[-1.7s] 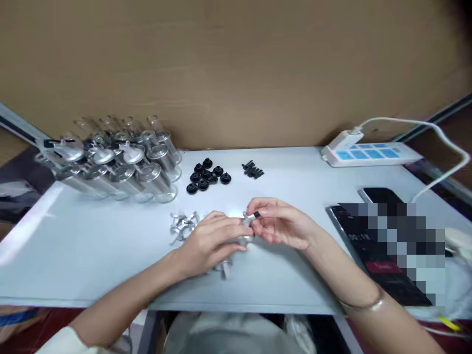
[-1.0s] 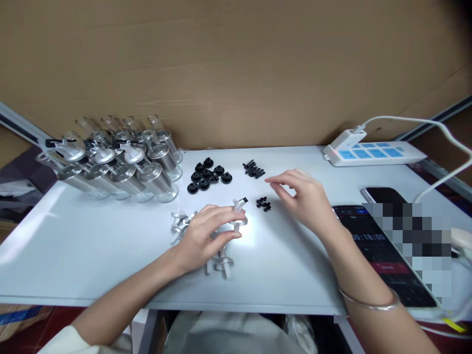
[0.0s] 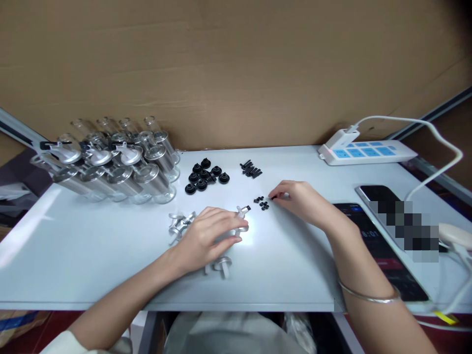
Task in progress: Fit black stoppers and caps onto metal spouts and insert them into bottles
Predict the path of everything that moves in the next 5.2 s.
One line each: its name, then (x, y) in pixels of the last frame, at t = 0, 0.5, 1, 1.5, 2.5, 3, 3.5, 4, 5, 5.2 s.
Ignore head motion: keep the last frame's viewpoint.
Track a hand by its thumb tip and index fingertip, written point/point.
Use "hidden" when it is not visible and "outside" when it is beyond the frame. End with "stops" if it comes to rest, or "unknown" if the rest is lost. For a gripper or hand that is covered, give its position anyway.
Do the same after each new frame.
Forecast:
silver metal pour spout: (240, 221) (240, 221) (241, 221) (241, 219) (268, 219) (268, 217) (262, 202) (248, 205) (247, 216) (246, 216)
round black stopper: hidden hidden hidden hidden hidden (208, 180) (233, 205) (235, 207) (236, 216) (235, 216)
left hand: (240, 238)/(247, 228) (241, 236)/(248, 227) (242, 238)/(249, 227) (242, 237)/(250, 226) (211, 188)/(214, 173) (209, 182)/(213, 175) (226, 211)/(228, 202) (234, 217)/(230, 204) (240, 226)/(234, 214) (238, 227)/(236, 214)
right hand: (279, 198)/(269, 202) (258, 198)/(254, 198) (275, 188)/(273, 191) (258, 205)/(252, 212) (258, 190)/(271, 209) (264, 190)/(272, 208) (270, 186)/(273, 198) (253, 202)/(251, 204) (253, 218)/(249, 224) (252, 217)/(249, 222)

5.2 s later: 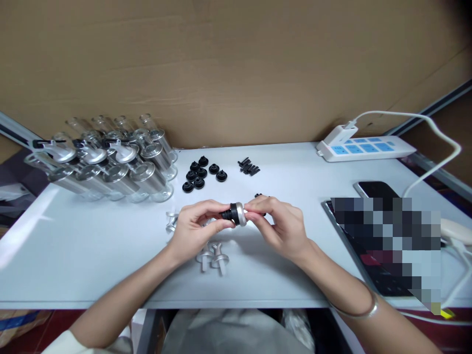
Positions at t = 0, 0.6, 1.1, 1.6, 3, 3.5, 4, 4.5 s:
silver metal pour spout: (241, 213) (240, 215) (234, 201) (239, 198) (233, 207) (232, 209) (232, 210) (234, 206)
round black stopper: (231, 213) (231, 216) (230, 206) (237, 201) (233, 213) (232, 215) (232, 215) (233, 211)
left hand: (234, 224)/(231, 212) (236, 225)/(234, 215) (229, 214)/(227, 202) (223, 206)/(219, 195) (231, 218)/(228, 211) (231, 219)/(227, 214) (231, 219)/(225, 216) (231, 214)/(231, 204)
right hand: (247, 214)/(244, 219) (246, 212)/(244, 218) (238, 209)/(237, 202) (240, 197)/(239, 198) (237, 221)/(233, 210) (238, 223)/(233, 213) (238, 223)/(232, 214) (235, 220)/(228, 209)

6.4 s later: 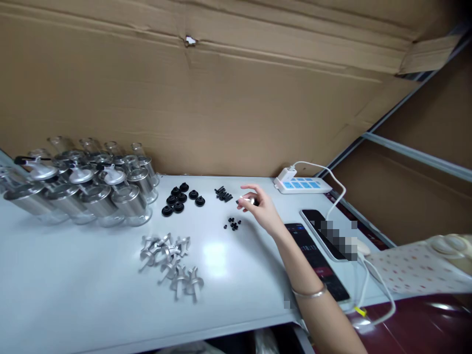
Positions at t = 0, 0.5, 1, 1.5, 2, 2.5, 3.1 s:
silver metal pour spout: (249, 201) (241, 204) (234, 207) (227, 231) (218, 234) (220, 233) (223, 230)
round black stopper: (255, 203) hidden hidden hidden hidden (228, 233) (230, 231)
slim black spout cap: hidden (229, 197) (231, 198) (213, 225) (212, 226) stops
right hand: (239, 199)/(240, 192) (231, 200)/(233, 201) (231, 200)/(230, 203) (214, 223)/(217, 229) (211, 221)/(213, 229) (205, 231)/(210, 226) (209, 227)/(206, 228)

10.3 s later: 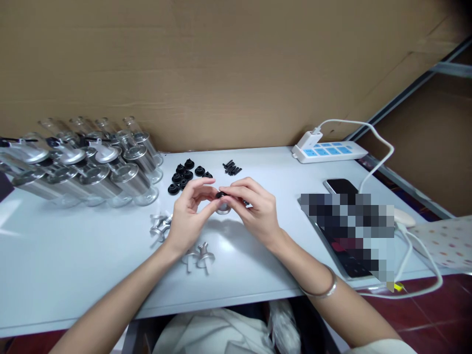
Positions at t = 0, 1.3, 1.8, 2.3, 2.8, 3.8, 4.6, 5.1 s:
silver metal pour spout: (223, 206) (222, 211) (221, 212) (212, 202) (212, 201) (213, 204) (215, 207) (215, 202)
slim black spout cap: (220, 195) (221, 197) (220, 198) (210, 187) (213, 187) (212, 188) (213, 193) (211, 189)
left hand: (222, 201)/(215, 184) (223, 206)/(220, 197) (222, 205)/(221, 201) (210, 190)/(203, 187) (210, 191)/(203, 188) (210, 191)/(203, 190) (213, 194)/(208, 196) (211, 192)/(206, 194)
right hand: (225, 197)/(215, 193) (222, 198)/(226, 198) (221, 198)/(222, 199) (210, 216)/(208, 180) (217, 205)/(211, 183) (210, 217)/(209, 182) (213, 215)/(209, 192) (214, 210)/(209, 187)

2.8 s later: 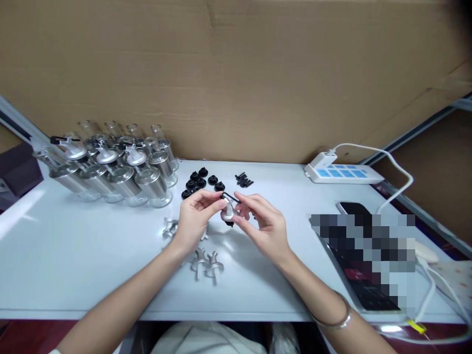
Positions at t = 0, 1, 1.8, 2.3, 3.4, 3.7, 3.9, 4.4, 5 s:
round black stopper: (229, 222) (230, 224) (233, 230) (234, 223) (233, 220) (239, 209) (237, 209) (233, 214) (225, 218)
right hand: (233, 215)/(231, 194) (225, 227)/(230, 192) (230, 224)/(227, 202) (230, 220)/(227, 197) (231, 222)/(231, 202) (238, 213)/(235, 189) (232, 216)/(230, 201) (231, 218)/(232, 205) (229, 214)/(223, 205)

